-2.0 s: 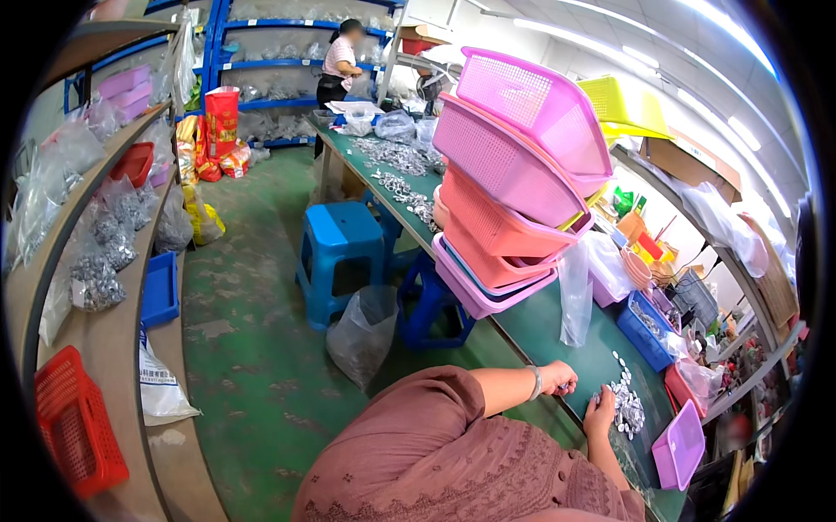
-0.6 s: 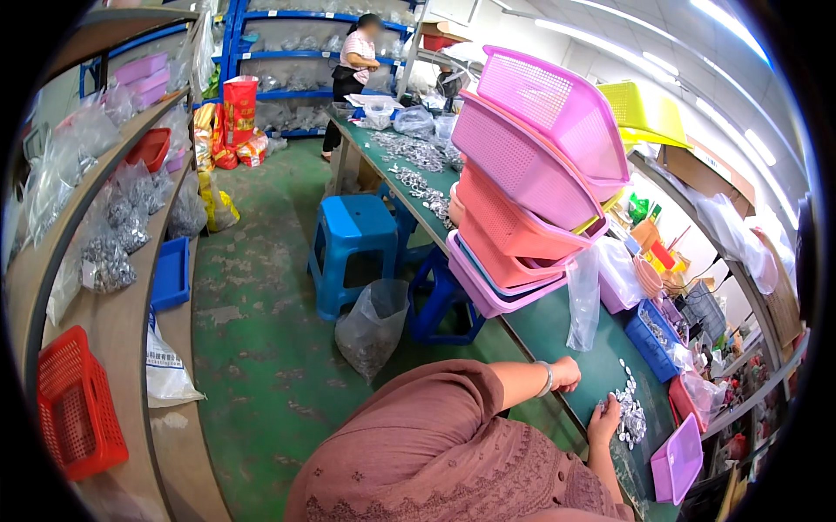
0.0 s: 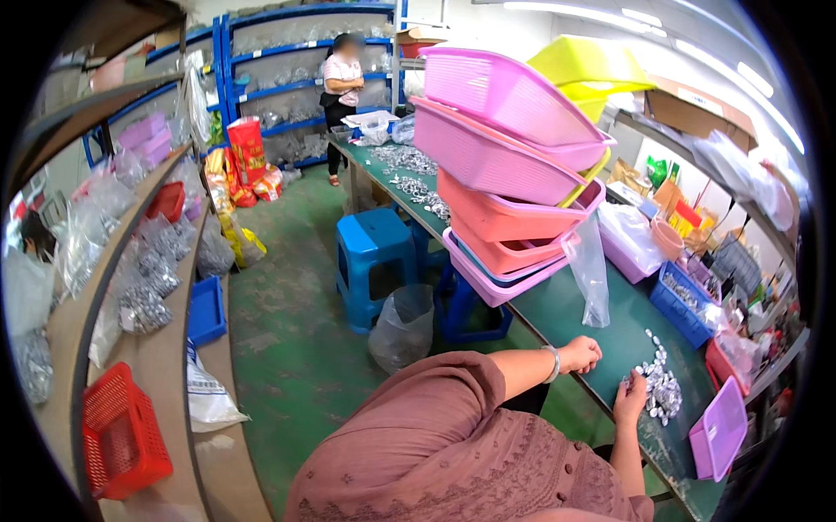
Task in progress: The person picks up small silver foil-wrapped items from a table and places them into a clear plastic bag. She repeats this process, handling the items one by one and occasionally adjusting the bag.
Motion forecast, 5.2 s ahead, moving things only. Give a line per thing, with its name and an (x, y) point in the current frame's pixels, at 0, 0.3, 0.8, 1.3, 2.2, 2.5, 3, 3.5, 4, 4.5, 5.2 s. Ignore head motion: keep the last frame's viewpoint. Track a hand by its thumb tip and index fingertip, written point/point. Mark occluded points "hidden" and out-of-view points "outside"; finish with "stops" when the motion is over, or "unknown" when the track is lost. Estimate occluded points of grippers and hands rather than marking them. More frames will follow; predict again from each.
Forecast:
silver oval piece: hidden (640, 367) (640, 367) (640, 367) (640, 367) (640, 367) (640, 367) (640, 367) (630, 371) (619, 381) (617, 383)
left hand: (596, 357)/(599, 358) (591, 353)/(592, 354) (582, 352)/(583, 352) (615, 369)/(616, 376) (614, 367)/(613, 373) (612, 367)/(612, 373) (613, 368)/(616, 372) (611, 367)/(617, 373) (614, 362)/(612, 372) (607, 373)/(614, 372) (617, 380)/(613, 383)

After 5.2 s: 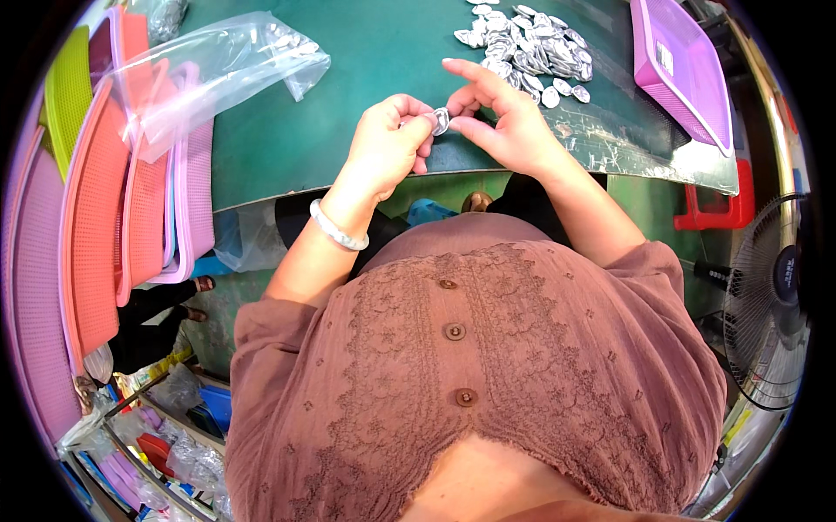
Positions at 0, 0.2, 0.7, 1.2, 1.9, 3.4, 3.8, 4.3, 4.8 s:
left hand: (435, 114)/(435, 121) (430, 115)/(428, 120) (433, 117)/(434, 126) (429, 119)/(434, 125) (435, 122)/(440, 109) (416, 115)/(429, 123) (415, 116)/(426, 123) (413, 116)/(425, 111) (432, 105)/(437, 110)
right hand: (458, 123)/(447, 68) (461, 116)/(453, 67) (462, 115)/(453, 78) (462, 113)/(452, 82) (458, 122)/(458, 74) (471, 117)/(460, 85) (461, 127)/(449, 89) (487, 94)/(479, 58) (476, 95)/(465, 55)

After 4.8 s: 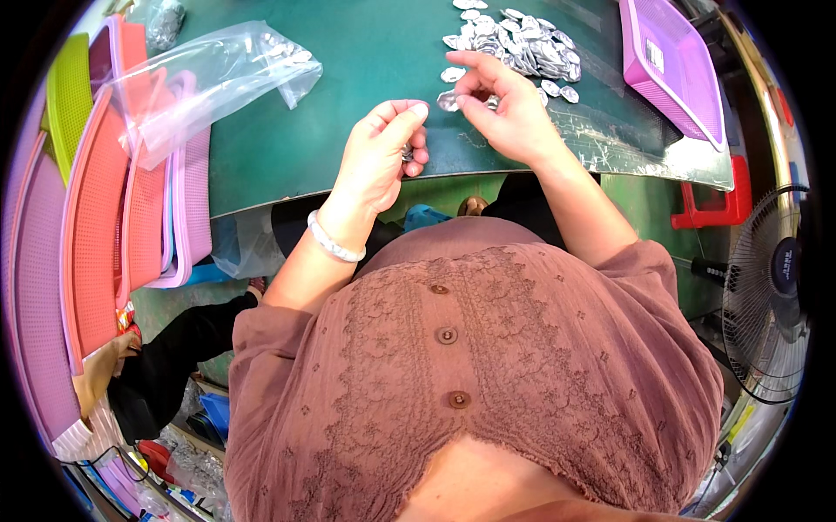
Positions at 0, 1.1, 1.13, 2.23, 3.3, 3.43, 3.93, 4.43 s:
silver oval piece: (448, 100) (431, 117) (431, 117) (436, 125) (416, 141) hidden hidden hidden
silver oval piece: hidden hidden hidden hidden (459, 98) (455, 99) (426, 113) (421, 115)
left hand: (420, 110)/(426, 115) (413, 117)/(431, 125) (414, 117)/(431, 125) (427, 123)/(437, 128) (416, 133)/(423, 121) (413, 125)/(424, 116) (412, 114)/(425, 117) (409, 114)/(416, 118)
right hand: (464, 99)/(452, 60) (445, 114)/(436, 74) (445, 113)/(437, 74) (443, 118)/(434, 78) (467, 106)/(456, 64) (463, 108)/(452, 65) (443, 120)/(439, 72) (442, 117)/(439, 72)

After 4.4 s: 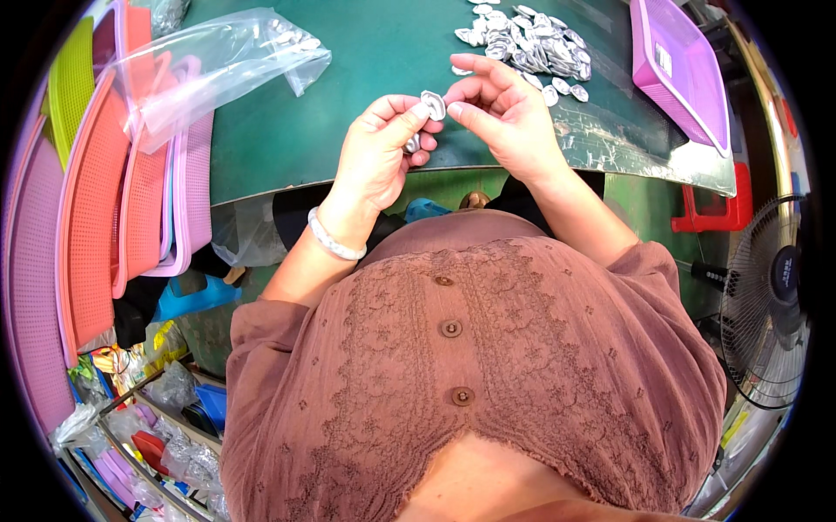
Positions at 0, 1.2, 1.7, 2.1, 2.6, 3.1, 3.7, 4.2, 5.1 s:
clear plastic bag: (219, 68) (219, 68) (219, 68) (219, 68) (219, 68) (231, 56) (203, 81) (203, 86) (246, 19)
handful of silver oval pieces: (411, 144) hidden hidden hidden (161, 218) (175, 190) (185, 155) (188, 132) hidden
left hand: (420, 104)/(426, 109) (336, 98)/(359, 99) (199, 145)/(221, 136) (196, 158)/(213, 146) (169, 176)/(185, 158) (171, 168)/(181, 133) (188, 130)/(203, 94) (184, 105)/(189, 72) (220, 45)/(221, 21)

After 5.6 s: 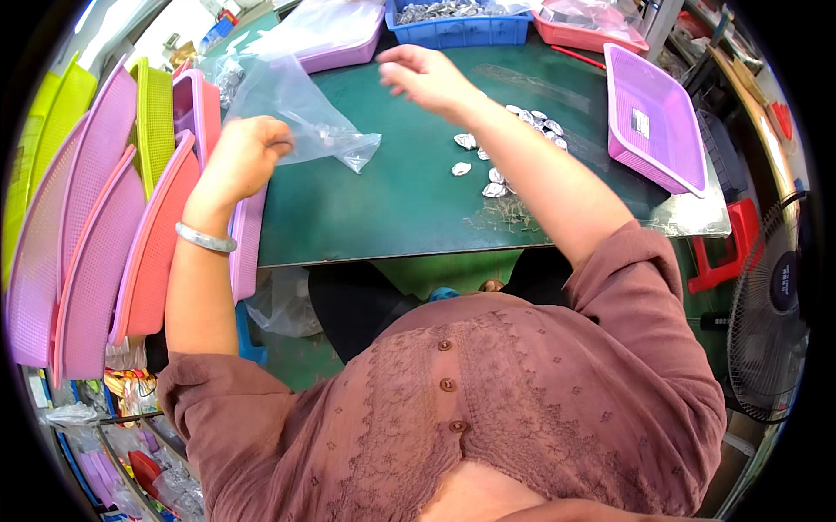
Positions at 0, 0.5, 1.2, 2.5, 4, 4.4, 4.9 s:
clear plastic bag: (300, 115) (295, 112) (282, 145) stops
silver oval piece: hidden hidden (421, 183) (419, 200) (436, 217) stops
left hand: (279, 143)/(283, 140) (239, 133)/(257, 128) (376, 202)/(381, 176) (418, 207)/(413, 197) (422, 213)/(437, 209) stops
right hand: (388, 73)/(388, 58) (444, 115)/(430, 98) (459, 189)/(431, 165) (453, 201)/(439, 178) (449, 218)/(446, 190) stops

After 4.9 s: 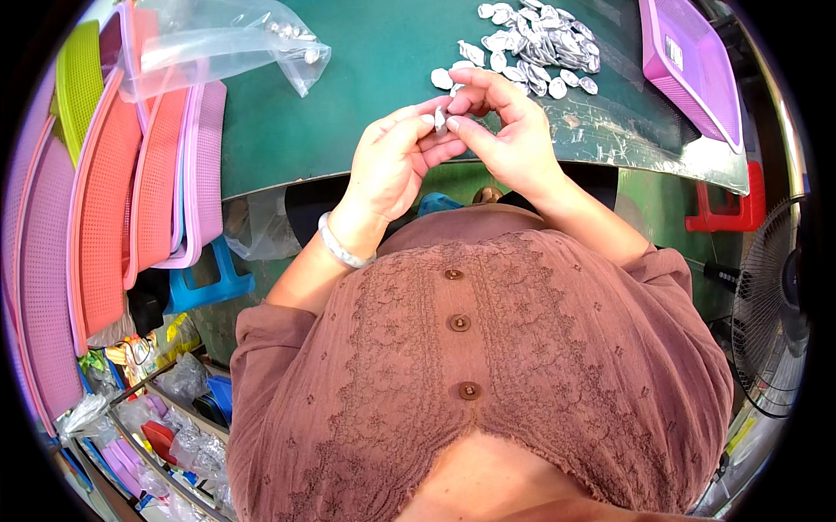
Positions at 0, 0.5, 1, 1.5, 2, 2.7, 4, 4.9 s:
silver oval piece: (440, 120) (423, 121) (395, 151) hidden hidden (412, 145) stops
silver oval piece: (441, 78) (441, 78) (436, 110) (439, 122) (447, 119) (433, 106) (440, 117) (441, 107)
left hand: (423, 112)/(447, 104) (401, 106)/(438, 105) (403, 120)/(412, 117) (431, 119)/(431, 114) (440, 116)/(436, 120) (419, 103)/(437, 103) (426, 109)/(437, 114) (425, 106)/(438, 115)
right hand: (455, 120)/(452, 80) (468, 95)/(456, 52) (452, 115)/(430, 77) (452, 108)/(431, 68) (458, 101)/(449, 61) (454, 113)/(448, 64) (463, 114)/(437, 84) (457, 110)/(454, 62)

